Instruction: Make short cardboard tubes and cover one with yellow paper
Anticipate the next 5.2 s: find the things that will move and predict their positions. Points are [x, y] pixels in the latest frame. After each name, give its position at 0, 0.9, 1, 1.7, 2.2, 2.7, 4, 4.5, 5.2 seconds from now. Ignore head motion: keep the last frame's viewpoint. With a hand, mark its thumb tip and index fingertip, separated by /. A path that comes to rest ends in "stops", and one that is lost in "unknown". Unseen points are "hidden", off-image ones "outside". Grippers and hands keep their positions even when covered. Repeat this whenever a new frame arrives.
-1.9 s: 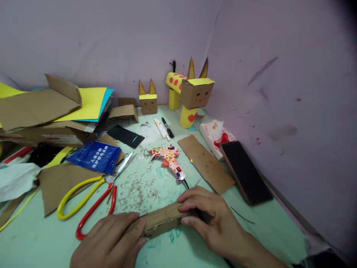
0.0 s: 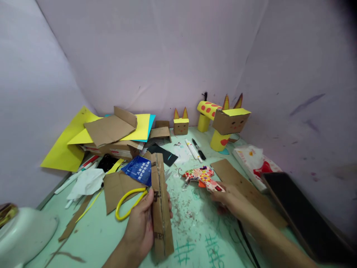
floral-patterned hot glue gun: [203, 178] [205, 192] [200, 195] [200, 201] [200, 202] [199, 205] [198, 209] [202, 205] [201, 205]
left hand: [156, 190]/[164, 188] [155, 190]/[162, 189] [156, 190]/[162, 187] [161, 190]/[163, 186] [160, 188]/[161, 181] [158, 188]/[159, 182] [159, 188]/[160, 186] [166, 191]/[167, 188] [168, 191]/[169, 190]
right hand: [206, 193]/[204, 194] [212, 217]/[199, 205] [207, 220]/[194, 206] [202, 221]/[188, 197] [205, 222]/[187, 201] [202, 225]/[187, 209] [202, 228]/[194, 218] [204, 223]/[195, 214] [204, 224]/[198, 219]

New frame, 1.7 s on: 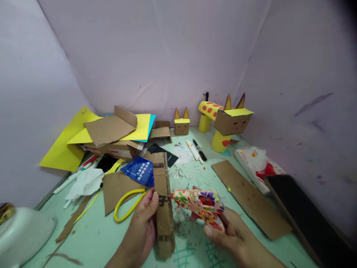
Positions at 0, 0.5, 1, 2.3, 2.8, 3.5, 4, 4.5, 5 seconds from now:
brown cardboard tube: [163, 205] [162, 204] [160, 202] [161, 203] [166, 206] [166, 205] [173, 213] [173, 215] [177, 216]
floral-patterned hot glue gun: [201, 204] [200, 204] [200, 208] [199, 212] [203, 208] [202, 207] [209, 196] [210, 194] [216, 186]
left hand: [161, 191]/[162, 188] [159, 190]/[161, 182] [158, 189]/[159, 184] [158, 189]/[160, 188] [165, 193]/[167, 190] [167, 193]/[169, 191] [175, 199]/[175, 203] [173, 201]/[173, 204] [178, 205]/[178, 206]
right hand: [203, 225]/[188, 199] [205, 227]/[187, 203] [203, 229]/[187, 212] [203, 232]/[194, 221] [205, 227]/[195, 217] [204, 228]/[199, 223] [208, 217]/[208, 218] [210, 214]/[209, 215] [216, 206]/[214, 207]

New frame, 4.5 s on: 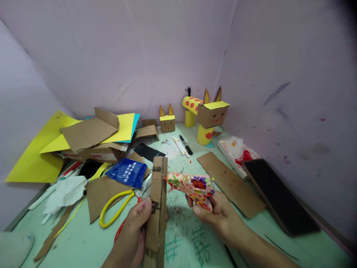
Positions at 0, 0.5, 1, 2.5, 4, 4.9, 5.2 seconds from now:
brown cardboard tube: [157, 212] [160, 212] [160, 212] [147, 206] [133, 192] [128, 190] [126, 190]
floral-patterned hot glue gun: [192, 186] [198, 178] [200, 177] [191, 173] [182, 213] [182, 221] [183, 220]
left hand: [156, 198]/[158, 201] [160, 202]/[162, 203] [161, 201]/[164, 202] [141, 193]/[150, 192] [126, 188]/[134, 184] [119, 186]/[128, 183] [118, 186]/[127, 183]
right hand: [191, 205]/[191, 206] [196, 197]/[196, 198] [198, 195]/[197, 193] [191, 187]/[192, 182] [187, 230]/[184, 232] [188, 236]/[189, 242] [189, 235]/[190, 243]

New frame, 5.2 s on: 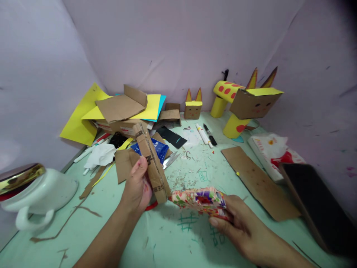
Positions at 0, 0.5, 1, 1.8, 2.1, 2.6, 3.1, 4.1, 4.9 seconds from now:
brown cardboard tube: [152, 162] [152, 163] [161, 169] [169, 170] [169, 169] [172, 173] [188, 202] [194, 213] [194, 210]
floral-patterned hot glue gun: [202, 201] [202, 200] [219, 162] [220, 167] stops
left hand: [145, 157]/[153, 156] [143, 157]/[153, 157] [154, 164]/[163, 163] [160, 172]/[165, 158] [160, 174]/[166, 161] [157, 170]/[159, 156] [178, 225]/[178, 206] [174, 221]/[191, 207] [175, 216]/[186, 199]
right hand: [210, 214]/[209, 221] [211, 213]/[207, 216] [220, 172]/[226, 181] [190, 208]/[199, 189] [196, 205]/[203, 193] [206, 196]/[211, 185] [217, 183]/[220, 181] [208, 215]/[202, 206] [208, 216]/[199, 198]

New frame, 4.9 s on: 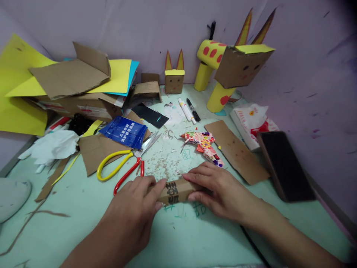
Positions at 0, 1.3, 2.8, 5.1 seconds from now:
brown cardboard tube: [175, 191] [167, 206] [169, 188] [129, 172]
scissors with red and yellow handles: [128, 163] [111, 152] [108, 156] [108, 156]
left hand: [155, 201]/[167, 182] [107, 167]/[111, 153] [145, 193]/[157, 177] [89, 153]/[106, 138]
right hand: [189, 194]/[181, 178] [197, 205]/[186, 195] [194, 180]/[185, 172] [239, 147]/[210, 150]

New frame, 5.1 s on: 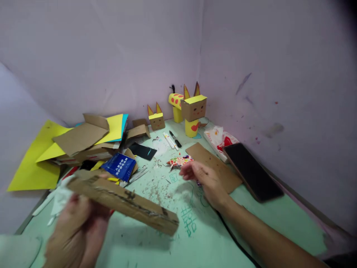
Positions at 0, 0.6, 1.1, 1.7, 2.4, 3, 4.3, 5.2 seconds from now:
brown cardboard tube: [124, 202] [156, 194] [159, 212] [157, 211] [158, 210] [158, 211] [163, 174] [145, 202]
left hand: [97, 192]/[107, 180] [127, 199]/[117, 178] [150, 222]/[153, 217] [150, 217]/[154, 220] [154, 219]/[156, 221] [154, 217]/[157, 220] [138, 202]/[139, 183] [136, 183]/[148, 184]
right hand: [192, 166]/[180, 172] [179, 200]/[176, 187] [172, 213]/[166, 208] [166, 211]/[161, 212] [164, 209]/[160, 211] [163, 216]/[161, 213] [163, 201]/[162, 187] [156, 247]/[144, 189]

